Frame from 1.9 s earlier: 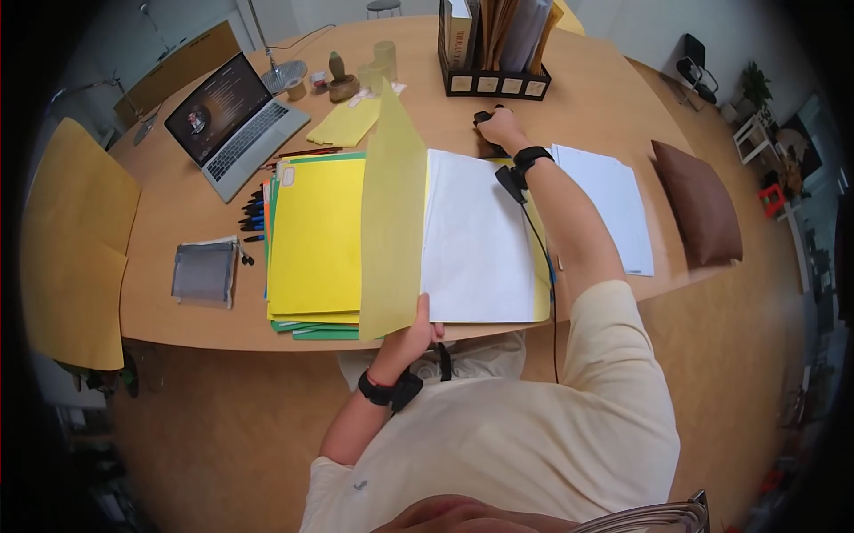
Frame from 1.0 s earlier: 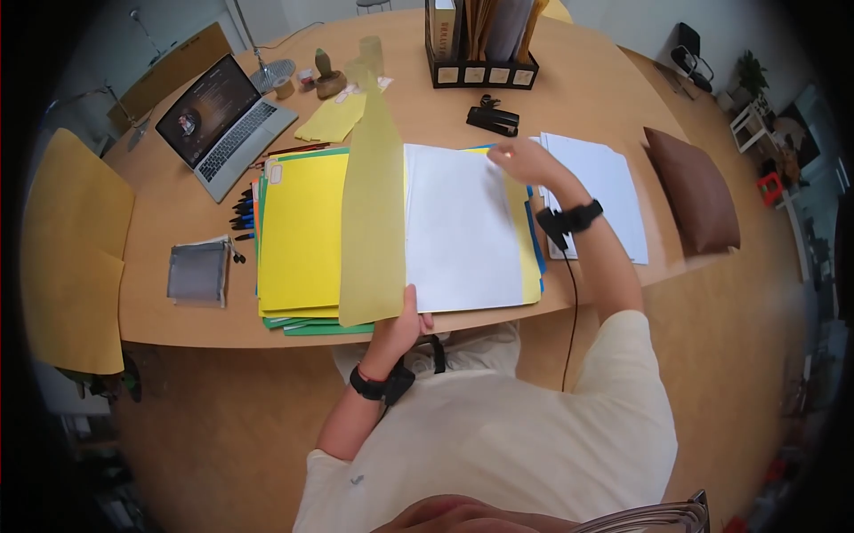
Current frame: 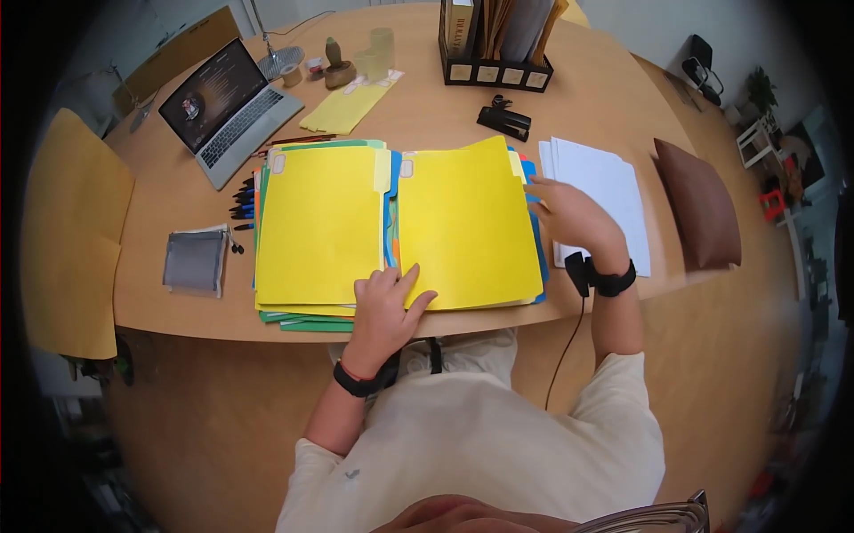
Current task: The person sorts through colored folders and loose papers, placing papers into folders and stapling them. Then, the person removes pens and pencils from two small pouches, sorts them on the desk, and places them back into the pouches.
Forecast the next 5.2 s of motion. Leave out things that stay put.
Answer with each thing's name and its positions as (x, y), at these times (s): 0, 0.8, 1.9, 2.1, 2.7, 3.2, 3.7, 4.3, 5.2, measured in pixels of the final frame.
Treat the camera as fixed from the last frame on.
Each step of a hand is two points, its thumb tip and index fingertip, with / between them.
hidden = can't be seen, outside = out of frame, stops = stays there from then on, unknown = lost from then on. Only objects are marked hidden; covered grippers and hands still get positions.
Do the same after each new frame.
yellow folder: (467, 227) (465, 249) (465, 249) (465, 249) (452, 222) (329, 220) (327, 231) stops
yellow folder: hidden hidden hidden hidden (474, 222) (474, 222) (474, 222) (474, 222) (506, 217)
left hand: (428, 298)/(415, 269) (416, 294)/(411, 268) (417, 290)/(417, 269) (417, 290)/(418, 269) (386, 279)/(388, 258) (273, 280)/(274, 265) (318, 283)/(301, 263) (453, 305)/(437, 272) (440, 295)/(440, 290)
right hand: (533, 204)/(526, 190) (377, 106)/(387, 102) (398, 186)/(407, 169) (399, 204)/(404, 180) (499, 231)/(504, 202) unknown

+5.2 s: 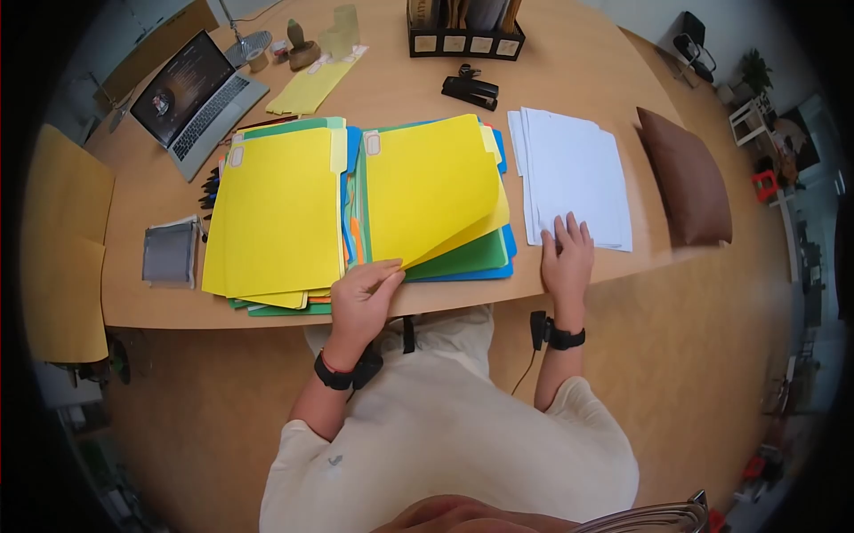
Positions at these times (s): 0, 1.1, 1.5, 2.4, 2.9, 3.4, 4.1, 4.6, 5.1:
black stapler: (470, 92) (470, 92) (470, 92) (470, 92) (470, 92) (470, 92) (456, 74) (404, 81) (396, 94)
yellow folder: (430, 191) (385, 218) (379, 218) (348, 217) (342, 210) (337, 204) stops
white paper sheet: (576, 176) (572, 176) (571, 172) (434, 206) (425, 199) (423, 207) (419, 201) (426, 210) (425, 214)
left hand: (395, 274)/(396, 269) (352, 288)/(352, 280) (353, 289)/(353, 280) (369, 288)/(367, 270) (369, 263)/(383, 269) (373, 260)/(390, 283) (371, 261)/(388, 279) (378, 265)/(385, 282) (378, 265)/(388, 284)
right hand: (547, 235)/(559, 220) (552, 230)/(565, 219) (561, 227)/(563, 220) (403, 296)/(409, 254) (412, 286)/(400, 248) (428, 178)/(426, 162) (450, 80)/(467, 69) (389, 54)/(410, 58) (382, 69)/(401, 77)

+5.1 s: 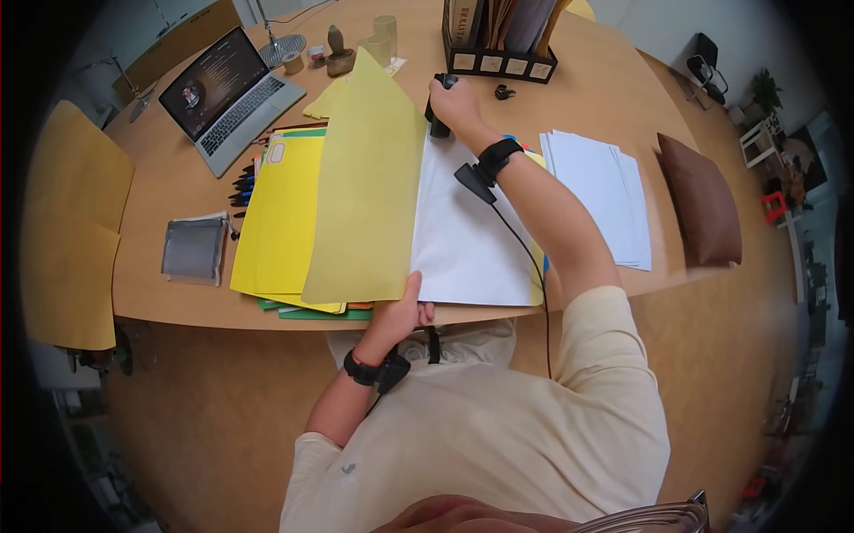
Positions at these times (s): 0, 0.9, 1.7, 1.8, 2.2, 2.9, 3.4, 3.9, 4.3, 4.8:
black stapler: (439, 109) (468, 121) (496, 113) stops
yellow folder: (387, 207) (392, 207) (387, 208) (387, 209) (391, 211) (471, 217) (444, 227) stops
left hand: (420, 274)/(427, 293) (418, 272)/(428, 294) (415, 271)/(428, 290) (414, 271)/(428, 289) (419, 273)/(431, 291) (425, 268)/(421, 256) stops
right hand: (430, 84)/(445, 93) (456, 103)/(457, 110) (502, 112)/(515, 103) (512, 134)/(525, 127) (524, 238)/(525, 230) (542, 228)/(532, 229) (433, 119)/(438, 120) (346, 90)/(354, 84) (346, 91)/(352, 88) (404, 154)/(407, 140)

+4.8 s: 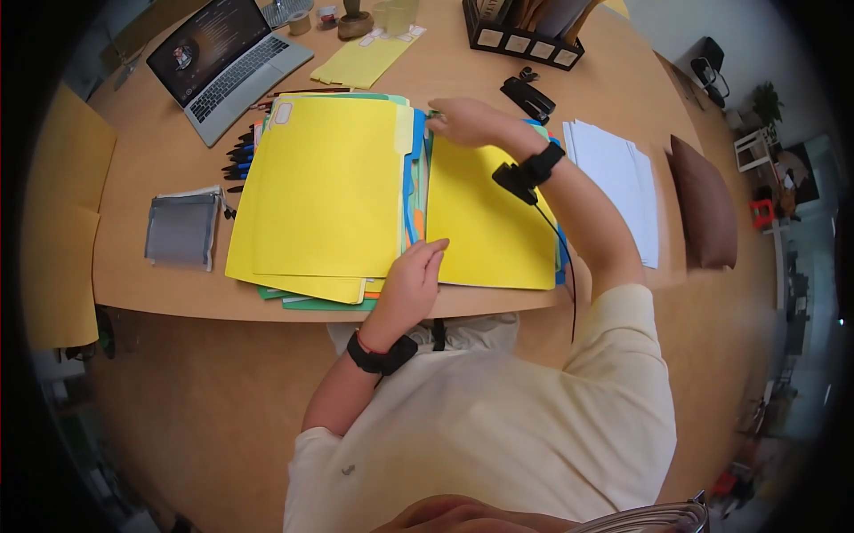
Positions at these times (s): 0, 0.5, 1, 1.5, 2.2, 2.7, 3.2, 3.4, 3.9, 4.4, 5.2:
yellow folder: (487, 216) (496, 222) (466, 199) (353, 195) (369, 205) stops
green folder: hidden hidden (572, 219) (572, 219) (572, 219) (570, 195) (566, 199) (549, 211) (515, 208) (466, 209) (458, 202)
white paper sheet: hidden hidden hidden hidden hidden hidden (625, 196) (622, 196) (628, 193) (518, 186) (513, 203)
left hand: (437, 253)/(444, 243) (442, 251)/(441, 234) (364, 241)/(365, 225) (282, 256)/(265, 250) (487, 276)/(471, 235) (473, 259)/(465, 246) (456, 260)/(456, 231) (443, 254)/(440, 242) (433, 259)/(430, 264) (433, 262)/(431, 261) (442, 265)/(440, 257)
right hand: (430, 130)/(431, 115) (450, 158)/(447, 138) (541, 262)/(551, 231) (539, 264)/(550, 232) (541, 264)/(554, 234) (547, 261)/(562, 234) (566, 258)/(579, 232) (589, 246)/(604, 227) (603, 243)/(606, 226) (485, 256)/(487, 233) (461, 274)/(469, 240)

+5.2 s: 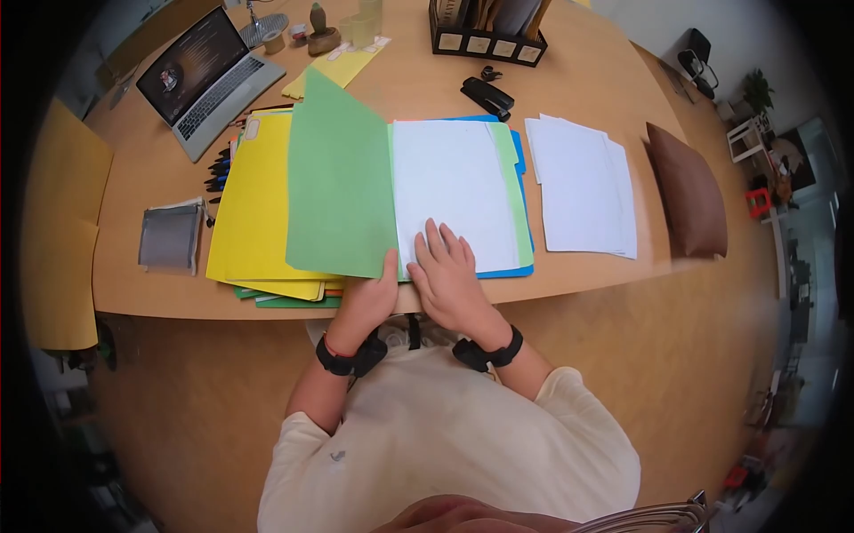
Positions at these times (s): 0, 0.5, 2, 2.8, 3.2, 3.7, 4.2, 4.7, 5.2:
black stapler: (487, 97) (487, 97) (421, 100) (425, 103) (456, 94) (474, 95) stops
green folder: (367, 193) (367, 192) (371, 181) (372, 181) (373, 179) (371, 181) (404, 165) (450, 203) (449, 203)
white paper sheet: (454, 196) (451, 194) (449, 215) (447, 219) (442, 208) (442, 203) (456, 209) hidden hidden
left hand: (395, 262)/(395, 254) (394, 265)/(391, 268) (386, 256)/(386, 261) (385, 255)/(388, 259) (382, 250)/(385, 251) (383, 251)/(382, 252) (389, 249)/(374, 211) (415, 263)/(406, 238) (410, 258)/(405, 240)
right hand: (413, 270)/(422, 237) (435, 252)/(435, 226) (414, 80)/(426, 86) (415, 81)/(423, 96) (448, 88)/(458, 89) (471, 80)/(483, 78) (511, 205)/(510, 208) (523, 215)/(514, 207) (443, 116)/(448, 107)

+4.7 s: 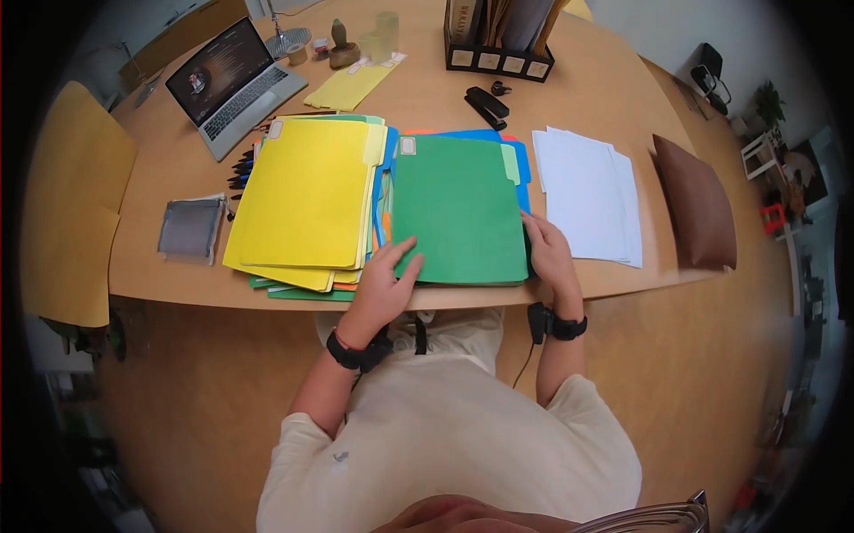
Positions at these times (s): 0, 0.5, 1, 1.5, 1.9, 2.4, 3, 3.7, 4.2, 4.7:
green folder: (458, 209) (457, 208) (425, 204) (432, 203) (448, 200) (444, 199) (310, 196) stops
blue folder: (520, 173) (520, 173) (520, 173) (520, 173) (520, 173) (520, 173) (520, 173) (453, 199) (478, 201) (474, 193)
left hand: (420, 261)/(413, 238) (416, 256)/(413, 241) (409, 227)/(408, 223) (415, 231)/(403, 218) (406, 222)/(402, 219) (403, 229)/(405, 217) (256, 242)/(252, 233) (435, 274)/(419, 239) (451, 283)/(439, 241) (427, 256)/(429, 238)
right hand: (527, 221)/(519, 214) (450, 125)/(457, 118) (340, 78)/(351, 77) (348, 77)/(357, 74) (392, 120)/(405, 114) (408, 137)/(411, 123) (384, 244)/(375, 212) (517, 235)/(525, 210) (550, 260)/(568, 236) (561, 255)/(565, 242)

